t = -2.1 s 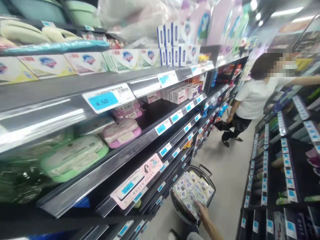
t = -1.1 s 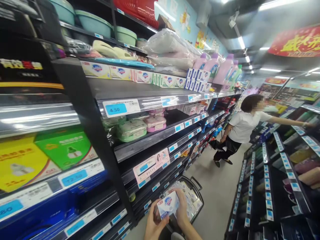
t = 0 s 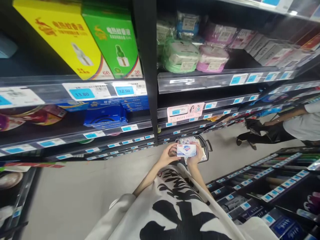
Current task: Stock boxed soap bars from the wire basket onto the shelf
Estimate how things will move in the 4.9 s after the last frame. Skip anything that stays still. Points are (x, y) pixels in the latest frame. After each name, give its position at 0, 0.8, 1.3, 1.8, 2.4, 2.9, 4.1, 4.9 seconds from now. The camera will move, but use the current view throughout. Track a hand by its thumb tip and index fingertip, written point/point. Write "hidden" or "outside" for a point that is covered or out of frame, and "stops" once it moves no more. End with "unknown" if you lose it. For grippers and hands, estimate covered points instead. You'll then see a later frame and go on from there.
white and blue soap box: (186, 150) (186, 149) (185, 148) (181, 144) (176, 144) (175, 145) (179, 143) (177, 146)
left hand: (182, 159)/(179, 144) (181, 156)/(179, 144) (182, 157)/(179, 144) (176, 152)/(176, 143) (178, 156)/(182, 153) (177, 155)/(181, 152) (179, 155)/(176, 144) (174, 152)/(174, 143)
right hand: (196, 147)/(192, 145) (196, 145)/(191, 144) (196, 144)/(191, 142) (181, 148)/(185, 137) (176, 152)/(178, 140) (174, 152)/(177, 140) (177, 147)/(179, 140) (175, 147)/(177, 141)

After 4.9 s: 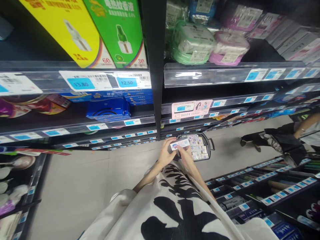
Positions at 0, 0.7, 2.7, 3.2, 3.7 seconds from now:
white and blue soap box: (180, 144) (181, 144) hidden hidden (192, 138)

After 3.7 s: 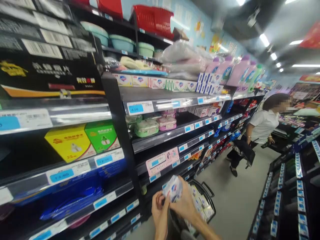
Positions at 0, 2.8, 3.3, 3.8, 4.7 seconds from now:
white and blue soap box: (173, 189) (221, 80) stops
right hand: (169, 198)/(178, 177) (214, 81)/(230, 74) (215, 81)/(230, 74) (209, 137)/(210, 134) (207, 225)/(208, 227)

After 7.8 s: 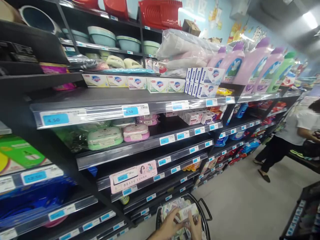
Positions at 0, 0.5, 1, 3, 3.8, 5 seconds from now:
white and green soap box: (189, 212) (195, 214) (198, 224) (198, 233) (196, 239) (201, 238)
left hand: (184, 226)/(184, 213) (187, 209)/(188, 202) (188, 218)/(191, 205) (189, 227)/(191, 217) outside/(193, 227) (171, 230)/(171, 209)

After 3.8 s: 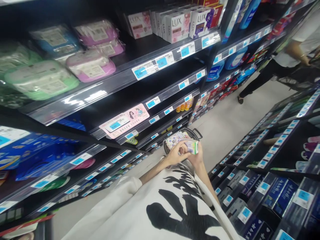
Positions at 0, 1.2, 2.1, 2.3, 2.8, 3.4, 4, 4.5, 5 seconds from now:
white and green soap box: (190, 147) (194, 145) (191, 144) (191, 144) (189, 146) (188, 142) (187, 138) (185, 142) (188, 142)
left hand: (189, 154)/(188, 142) (170, 146)/(168, 135) (168, 146)/(165, 136) (168, 146)/(165, 136) (187, 152)/(192, 141) (181, 147)/(183, 135) (178, 142)/(182, 136) (175, 142)/(179, 141) (182, 138)/(185, 134)
right hand: (198, 140)/(185, 137) (202, 140)/(187, 137) (200, 138)/(186, 135) (200, 138)/(185, 136) (194, 143)/(187, 136) (195, 139)/(193, 136) (190, 141)/(192, 136) (184, 146)/(189, 139) (190, 140)/(184, 143)

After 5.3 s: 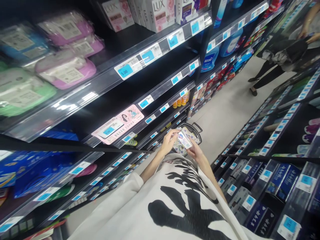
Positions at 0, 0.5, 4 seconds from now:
white and green soap box: (185, 140) (178, 140) outside
left hand: (177, 134)/(180, 133) (175, 135)/(176, 131) (158, 155)/(161, 153)
right hand: (188, 137)/(184, 145) (181, 143)/(180, 139) unknown

